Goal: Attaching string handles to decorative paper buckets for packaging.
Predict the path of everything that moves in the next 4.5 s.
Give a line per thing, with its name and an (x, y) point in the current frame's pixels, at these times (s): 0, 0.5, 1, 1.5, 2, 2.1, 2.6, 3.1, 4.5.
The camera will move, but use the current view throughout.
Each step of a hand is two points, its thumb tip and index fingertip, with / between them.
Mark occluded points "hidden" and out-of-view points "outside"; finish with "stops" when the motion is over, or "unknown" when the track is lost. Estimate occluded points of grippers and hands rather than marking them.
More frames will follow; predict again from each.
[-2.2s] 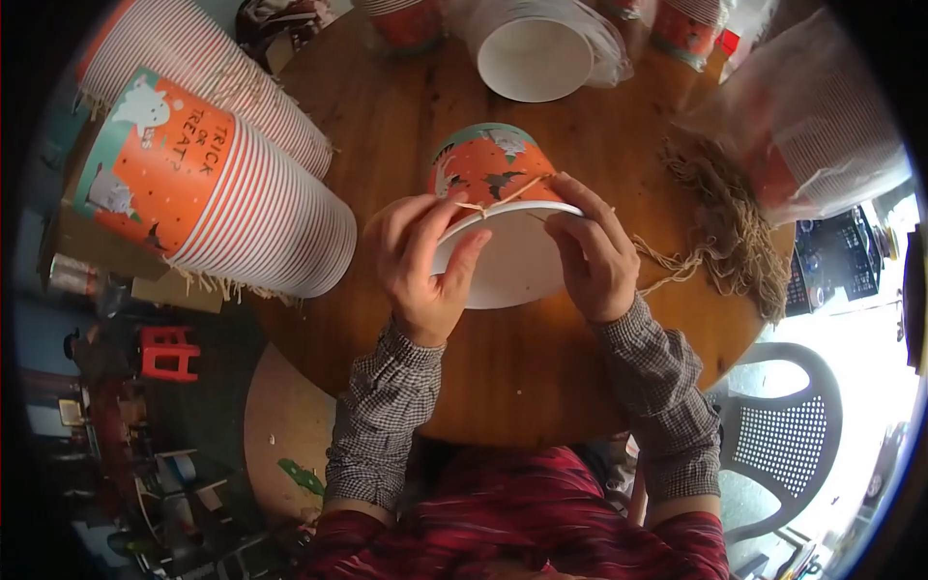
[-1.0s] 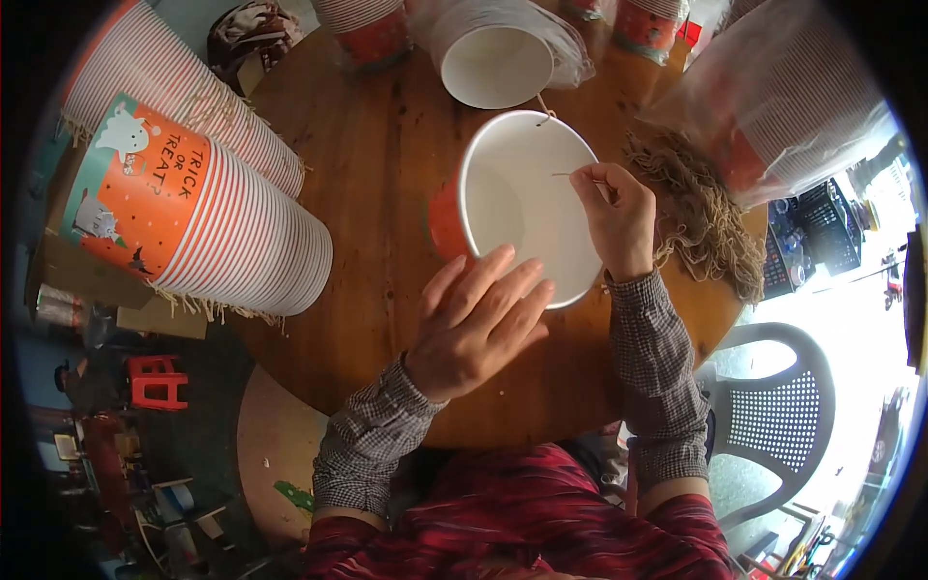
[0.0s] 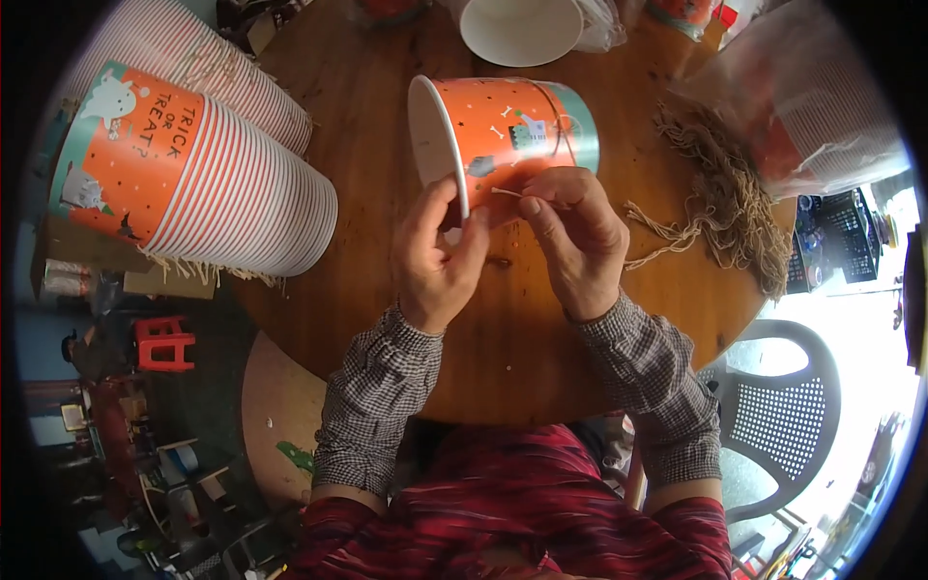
piece of twine: (560, 142) (550, 147) (545, 146) (542, 144) (546, 145) (547, 145) (552, 144) (552, 146) (533, 145)
left hand: (481, 210)/(471, 172) (460, 214)/(468, 194) (485, 215)/(474, 217) (485, 220)/(475, 217) (486, 222)/(478, 220) (482, 223)/(474, 219) (471, 222)/(449, 187) (494, 217)/(478, 190) (480, 234)/(485, 213)
right hand: (526, 204)/(531, 196) (516, 223)/(520, 214) (507, 230)/(511, 219) (505, 229)/(510, 218) (510, 226)/(518, 217) (509, 227)/(517, 217) (521, 215)/(529, 205) (517, 217)/(525, 206) (516, 224)/(515, 219)

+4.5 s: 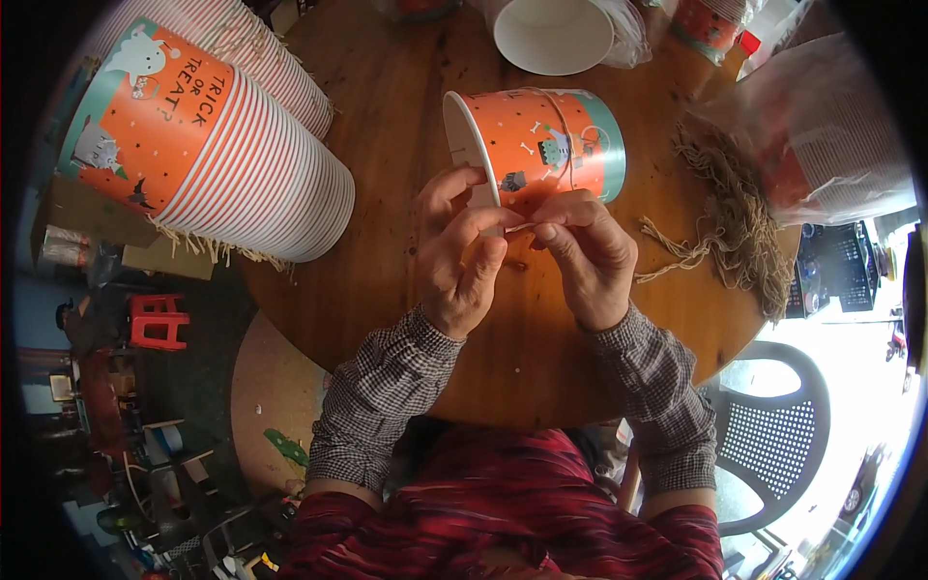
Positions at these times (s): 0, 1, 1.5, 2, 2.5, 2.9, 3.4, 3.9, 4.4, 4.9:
orange Halloween paper bucket: (532, 149) (537, 149) (537, 150) (540, 153) (538, 152) (539, 152) (538, 154) (548, 148) (482, 133) (517, 133)
piece of twine: (568, 154) (563, 154) (564, 154) (568, 157) (564, 157) (575, 157) (573, 159) (584, 154) (587, 163) (569, 128)
left hand: (511, 235)/(513, 215) (511, 218)/(503, 215) (512, 223)/(507, 215) (511, 226)/(508, 218) (507, 224)/(504, 216) (516, 228)/(498, 188) (516, 228)/(510, 191) (516, 229)/(518, 212) (481, 203)/(477, 194) (504, 180)/(504, 175)
right hand: (543, 228)/(543, 223) (533, 231)/(536, 221) (534, 229)/(536, 225) (537, 230)/(539, 227) (534, 230)/(536, 226) (540, 227)/(548, 216) (530, 231)/(539, 218) (533, 224)/(539, 211) (576, 194)/(579, 186) (547, 180)/(551, 167)

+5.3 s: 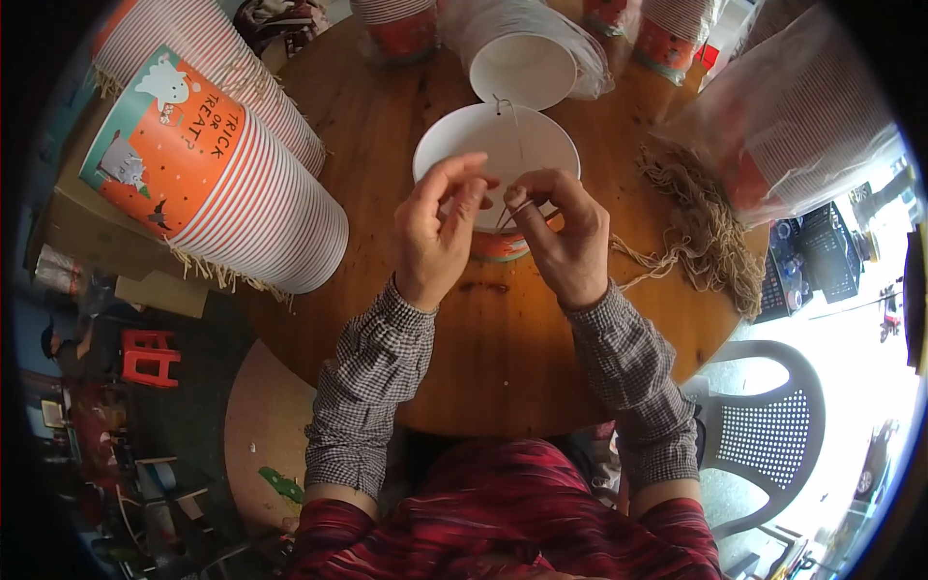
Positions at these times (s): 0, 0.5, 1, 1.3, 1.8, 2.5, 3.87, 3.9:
orange Halloween paper bucket: (497, 174) (491, 172) (488, 167) (496, 165) (500, 177) (499, 192) stops
piece of twine: (522, 162) (515, 166) (535, 150) (539, 135) (513, 174) (519, 194) (514, 173) (514, 172)
left hand: (486, 184)/(487, 163) (513, 222)/(506, 198) (508, 193)/(507, 191) (499, 169)/(506, 178) (508, 204)/(510, 212) (499, 209)/(498, 205) (466, 213)/(475, 209) (468, 213)/(474, 209)
right hand: (516, 203)/(521, 193) (530, 187)/(537, 182) (550, 131)/(550, 119) (557, 111)/(547, 117) (547, 195)/(541, 179) (554, 182)/(565, 186) (495, 224)/(488, 210) (496, 223)/(492, 208)

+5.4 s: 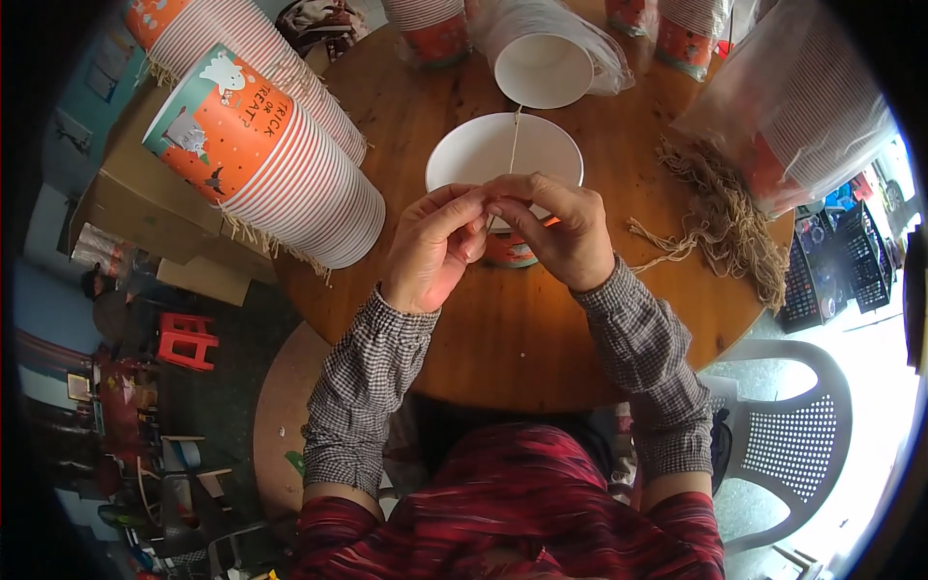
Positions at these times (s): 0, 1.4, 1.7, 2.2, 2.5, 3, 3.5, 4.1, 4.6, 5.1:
orange Halloween paper bucket: (505, 183) (502, 183) (505, 180) (533, 173) (538, 173) (534, 199) (542, 174) (531, 182) (479, 166) (481, 156)
piece of twine: (512, 162) (526, 148) (529, 146) (568, 154) (589, 141) (516, 175) (582, 174) (602, 194) (522, 201) (525, 182)
left hand: (472, 193)/(488, 195) (490, 209)/(496, 204) (490, 214)/(495, 203) (513, 197)/(515, 181) (513, 171)/(513, 162) (501, 183)/(498, 182) (519, 224)/(516, 223) (512, 225)/(515, 220) (477, 201)/(488, 183) (489, 185)/(476, 181)
right hand: (500, 209)/(498, 185) (524, 189)/(523, 182) (522, 187)/(530, 178) (518, 205)/(527, 176) (541, 176)/(545, 160) (534, 177)/(536, 170) (631, 134)/(626, 136) (636, 166)/(629, 172) (584, 224)/(588, 224) (551, 233)/(550, 225)

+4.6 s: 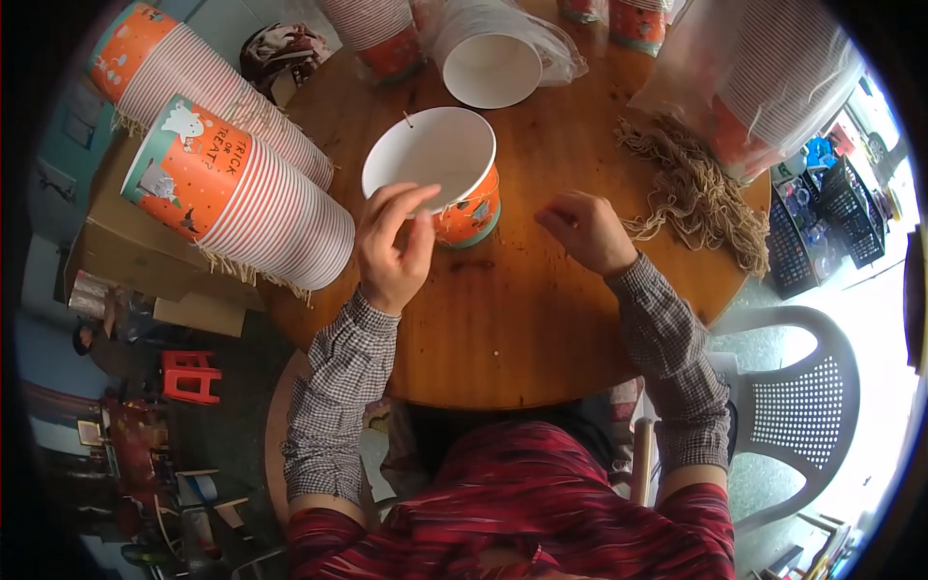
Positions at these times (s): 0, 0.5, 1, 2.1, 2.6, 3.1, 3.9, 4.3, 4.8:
orange Halloween paper bucket: (435, 174) (437, 164) (463, 152) (153, 157) (181, 172) (196, 179) (189, 164) stops
piece of twine: (471, 203) (475, 183) (445, 143) (190, 185) (216, 190) hidden hidden hidden hidden
left hand: (428, 209)/(436, 190) (441, 192)/(427, 189) (402, 193)/(392, 200) (406, 253)/(406, 249) (410, 255)/(407, 251) (407, 256)/(407, 251) (444, 174)/(445, 172) (440, 159)/(441, 158) (448, 161)/(453, 161)
right hand: (544, 217)/(550, 216) (515, 230)/(514, 222) (522, 207)/(531, 198) (135, 115)/(130, 103) (130, 138)/(132, 125) (148, 157)/(144, 144) (550, 158)/(550, 157) (550, 107)/(556, 103) (536, 79)/(547, 80)

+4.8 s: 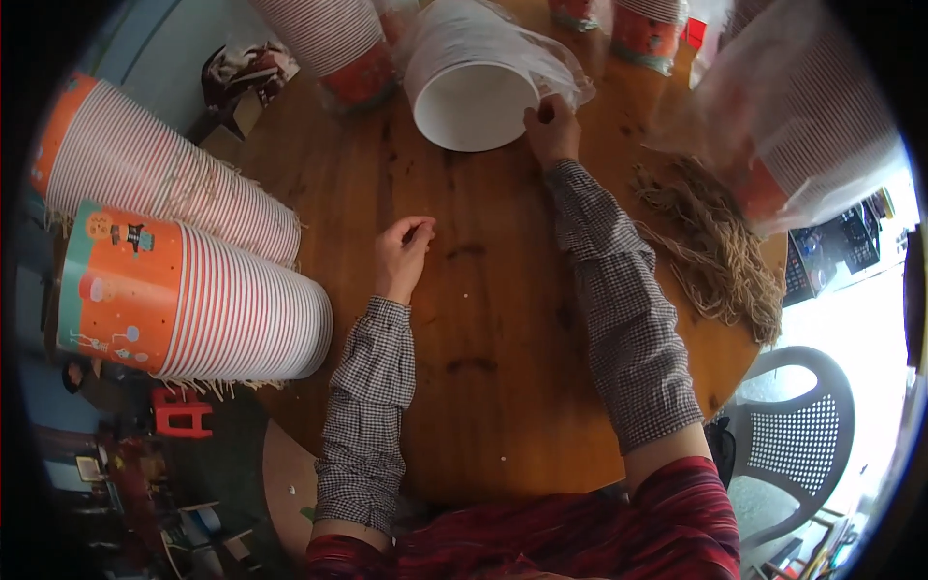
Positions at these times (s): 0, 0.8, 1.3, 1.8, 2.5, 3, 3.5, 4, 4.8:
orange Halloween paper bucket: (476, 106) (505, 143) (464, 207) (488, 231) (457, 288) stops
piece of twine: hidden hidden hidden (647, 207) (582, 290) (574, 288) (597, 278) (542, 317) (506, 362)
left hand: (429, 222)/(434, 219) (453, 197)/(432, 179) (417, 242)/(419, 239) (436, 267)/(430, 267) (571, 293)/(581, 268) (564, 304)/(569, 309) (472, 350)/(490, 358) (508, 356)/(515, 364) (460, 304)/(484, 334)
right hand: (529, 110)/(542, 110) (565, 162)/(564, 125) (648, 206)/(648, 195) (652, 204)/(656, 199) (587, 279)/(584, 269) (581, 262)/(568, 252) (725, 214)/(722, 211) (591, 247)/(573, 245) (500, 319)/(497, 309)

